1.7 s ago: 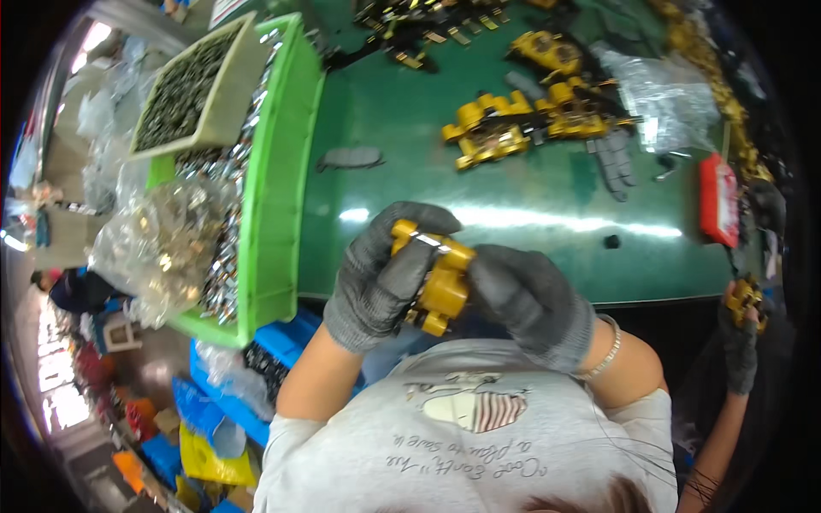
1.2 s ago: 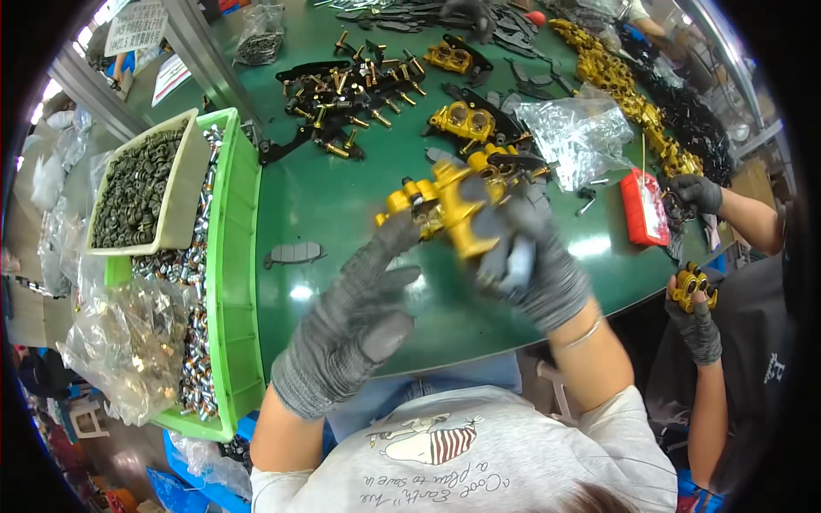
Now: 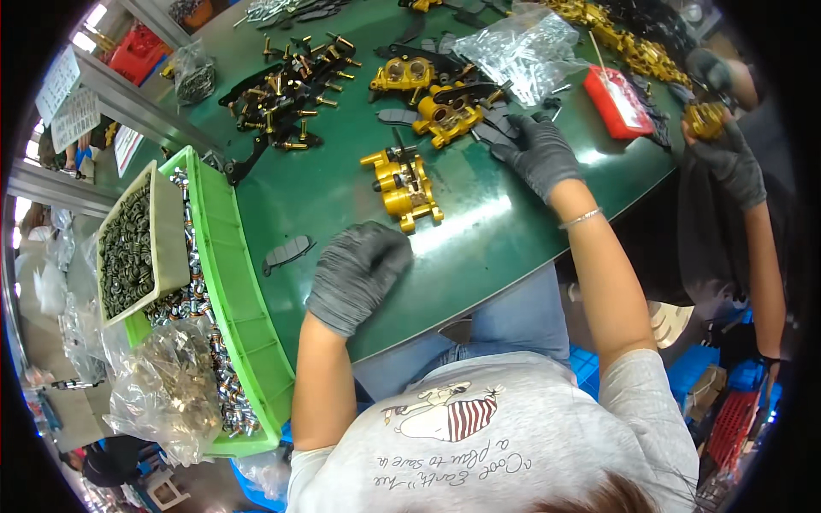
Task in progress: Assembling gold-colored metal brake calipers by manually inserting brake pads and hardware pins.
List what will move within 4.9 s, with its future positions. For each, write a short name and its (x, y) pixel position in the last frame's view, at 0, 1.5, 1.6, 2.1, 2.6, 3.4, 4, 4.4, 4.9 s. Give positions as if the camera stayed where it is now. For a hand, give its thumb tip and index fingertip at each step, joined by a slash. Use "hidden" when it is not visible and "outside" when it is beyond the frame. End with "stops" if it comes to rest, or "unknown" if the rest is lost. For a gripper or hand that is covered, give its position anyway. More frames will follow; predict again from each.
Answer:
gold brake caliper: (404, 186) (409, 233) (434, 213) (431, 218) (434, 222) (436, 220) (408, 245) stops
gray grooved brake pad: (494, 136) (517, 145) (525, 164) (468, 235) (446, 233) (447, 228) (419, 252) stops
gray grooved brake pad: (503, 123) (503, 123) (503, 123) (503, 123) (503, 123) (503, 123) (496, 133) (510, 167) (510, 167)
gray grooved brake pad: hidden hidden hidden (499, 111) (499, 111) (499, 111) (499, 111) (506, 113) (520, 132)
left hand: (405, 266)/(404, 250) (419, 261)/(394, 242) (443, 255)/(418, 232) (405, 244)/(383, 201) (438, 254)/(410, 211) (437, 244)/(412, 213) (398, 276)/(381, 242) (405, 291)/(382, 247) (404, 278)/(378, 245)
right hand: (500, 151)/(516, 119) (543, 142)/(536, 133) (554, 163)/(543, 157) (496, 219)/(500, 229) (463, 218)/(474, 227) (462, 226)/(470, 204) (508, 144)/(516, 125) (511, 115)/(522, 102) (540, 147)/(541, 132)

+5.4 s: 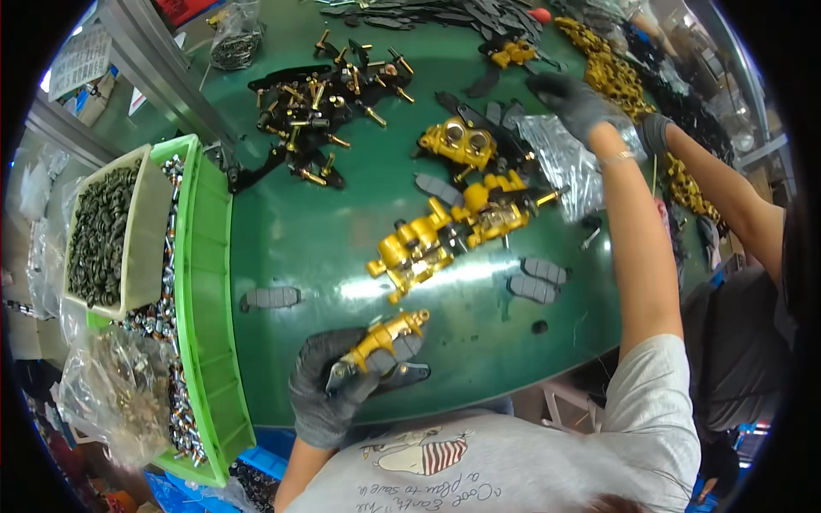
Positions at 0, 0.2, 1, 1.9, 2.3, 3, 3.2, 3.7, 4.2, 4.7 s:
gold brake caliper: (385, 344) (385, 345) (400, 347) (404, 338) (415, 336) (393, 344) (384, 353) (372, 342) (393, 383) (401, 401)
gray grooved brake pad: (393, 354) (396, 356) (409, 356) hidden hidden hidden hidden hidden hidden hidden
long dark brake pad: (484, 82) (489, 79) (428, 364) (410, 352) (417, 349) (388, 352) (376, 356) (371, 343) (356, 337) (370, 351)
left hand: (375, 375)/(352, 343) (375, 381)/(354, 345) (402, 407)/(372, 335) (397, 380)/(375, 339) (413, 379)/(394, 320) (404, 389)/(379, 322) (393, 384)/(366, 332) (388, 369)/(357, 326) (353, 389)/(347, 316) (353, 400)/(376, 343)
right hand: (541, 96)/(532, 80) (493, 79)/(482, 67) (454, 362)/(449, 338) (435, 357)/(446, 317) (428, 374)/(418, 312) (424, 363)/(420, 315) (541, 277)/(543, 251) (585, 243)/(593, 230) (503, 352)/(495, 333) (475, 369)/(478, 351)

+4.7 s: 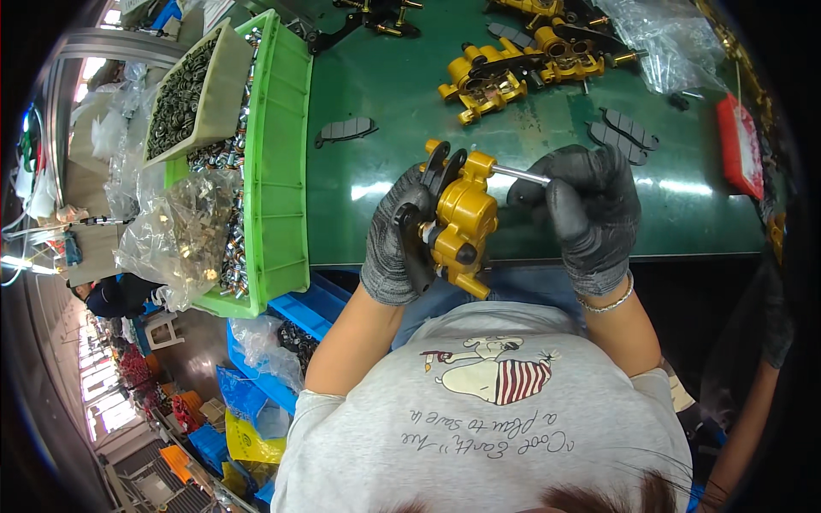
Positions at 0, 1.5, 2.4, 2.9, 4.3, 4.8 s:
gold brake caliper: (459, 218) (473, 252) (467, 236) (468, 249) (480, 154) (652, 39)
long dark brake pad: (435, 169) (449, 195) (434, 196) (442, 197) (493, 157) hidden
silver metal pin: (520, 174) (511, 215) (497, 208) (486, 211) hidden hidden
left hand: (402, 197)/(440, 154) (450, 218)/(476, 193) (446, 220)/(457, 184) (434, 214)/(466, 192) (455, 148)/(450, 107) (490, 112)/(483, 61)
right hand: (545, 187)/(549, 169) (528, 235)/(528, 227) (500, 226)/(517, 209) (495, 223)/(517, 205) (493, 182)/(497, 117) (685, 26)/(663, 19)

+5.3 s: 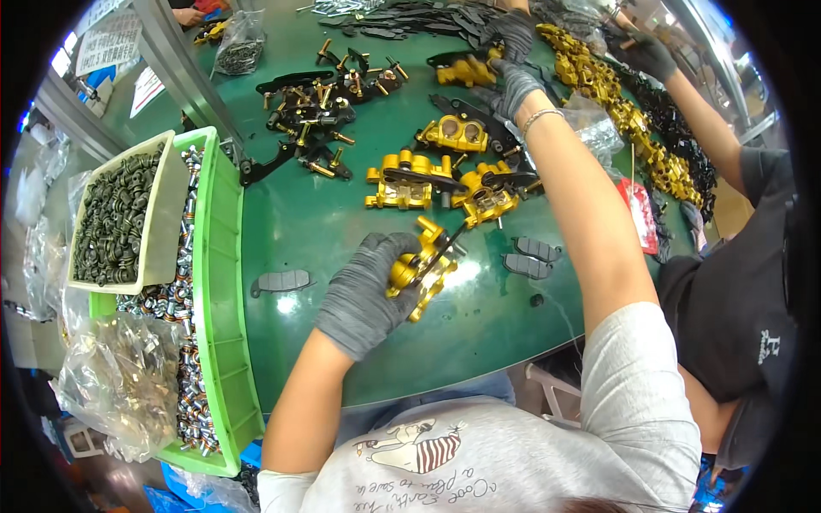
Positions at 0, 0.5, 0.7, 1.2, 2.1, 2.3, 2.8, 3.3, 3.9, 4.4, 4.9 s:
gold brake caliper: (470, 71) hidden hidden hidden hidden hidden hidden hidden (407, 56) stops
gold brake caliper: (423, 265) (380, 310) (389, 282) (378, 315) (391, 335) (395, 329) (402, 328) (407, 325) (374, 327) (375, 332) (388, 334)
gray grooved brake pad: (526, 265) (526, 265) (526, 265) (521, 264) (429, 340) (422, 338) (414, 342) (410, 335) (383, 336) (381, 343) (393, 343)
long dark brake pad: hidden hidden hidden hidden hidden hidden hidden hidden hidden (496, 66) (518, 215)
left hand: (415, 287)/(409, 252) (351, 304)/(347, 269) (326, 294)/(321, 258) (397, 332)/(365, 278) (395, 370)/(366, 310) (404, 367)/(374, 311) (407, 357)/(381, 313) (406, 351)/(383, 315) (362, 351)/(343, 319) (356, 356)/(336, 339) (362, 353)/(355, 324)
right hand: (491, 60)/(484, 63) (385, 228)/(370, 192) (407, 272)/(398, 244) (526, 266)/(529, 242) (453, 347)/(445, 325) (451, 344)/(441, 319) (439, 342)/(431, 307) (428, 338)/(428, 296) (521, 126)/(520, 114) (497, 71)/(510, 74) (533, 232)/(500, 206)

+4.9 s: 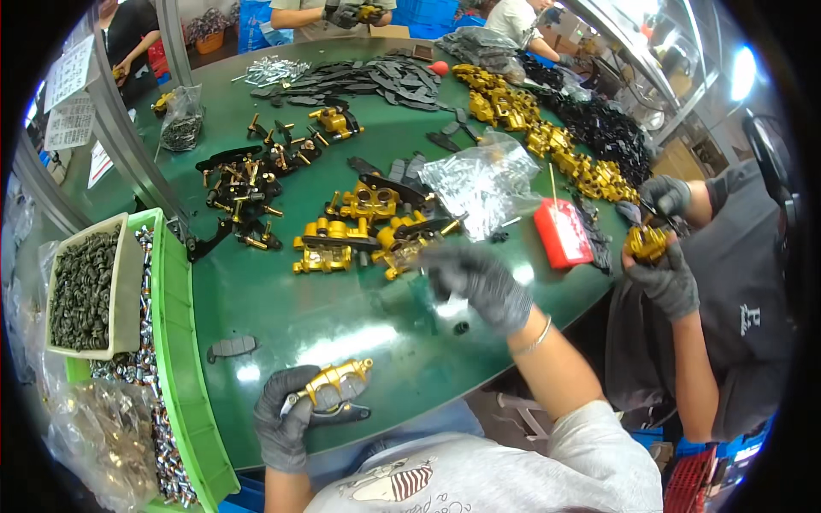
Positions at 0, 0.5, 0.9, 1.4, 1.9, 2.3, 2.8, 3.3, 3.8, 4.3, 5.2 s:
gold brake caliper: (333, 385) (345, 371) (339, 379) (341, 375) (343, 369) (341, 370) (348, 366) (361, 369) (344, 366) (351, 367) (363, 366)
long dark brake pad: (434, 260) (384, 408) (361, 399) (348, 396) (345, 389) (342, 392) (349, 388) (363, 379) (345, 379) (350, 380) hidden
silver metal pin: hidden hidden hidden hidden hidden hidden hidden hidden (427, 243) (461, 240) (425, 297)
left hand: (311, 403)/(304, 379) (342, 406)/(318, 358) (348, 419)/(319, 376) (351, 417)/(321, 373) (349, 411)/(321, 375) (347, 413)/(321, 377) (363, 400)/(339, 353) (370, 397)/(350, 352) (360, 387)/(331, 346) (368, 391)/(338, 355) (371, 397)/(343, 360)
right hand: (445, 274)/(419, 255) (420, 413)/(392, 380) (387, 407)/(383, 377) (380, 406)/(374, 370) (377, 389)/(381, 358) (383, 370)/(383, 350) (376, 369)/(380, 350) (387, 349)/(388, 327) (427, 250)/(429, 228) (465, 251)/(463, 218) (376, 378)/(377, 361)

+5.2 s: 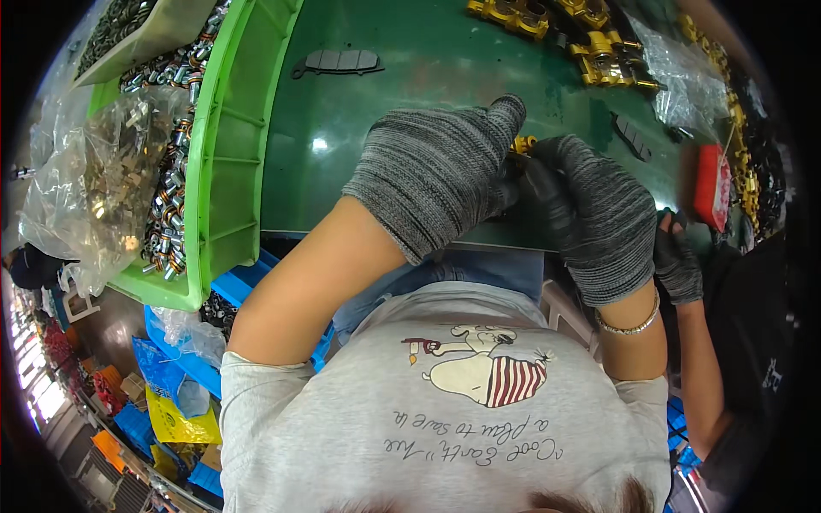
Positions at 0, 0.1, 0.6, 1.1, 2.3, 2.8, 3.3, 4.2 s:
gold brake caliper: (520, 149) (520, 148) (506, 142) (505, 170) (513, 187) (543, 122) outside hidden
gold brake caliper: (511, 14) (511, 14) (511, 14) (511, 14) (511, 14) (511, 14) (511, 14) (487, 55)
gray grooved brake pad: (630, 136) (630, 136) (630, 136) (630, 136) (630, 136) (630, 136) (630, 136) (548, 73)
long dark brake pad: hidden hidden hidden (492, 124) (493, 141) hidden hidden hidden
silver metal pin: (609, 125) (600, 129) (559, 151) (562, 158) (525, 145) (540, 69) hidden hidden
left hand: (505, 193)/(497, 128) (504, 191)/(498, 128) (499, 180)/(478, 115) (499, 165)/(461, 86) (507, 165)/(497, 111) (529, 89)/(516, 73) (471, 66)/(468, 45) (494, 90)/(457, 18)
right hand: (535, 170)/(544, 151) (530, 175)/(538, 152) (538, 156)/(545, 123) (581, 171)/(568, 157) (541, 188)/(535, 154) (581, 140)/(551, 115) outside (607, 106)/(614, 92)

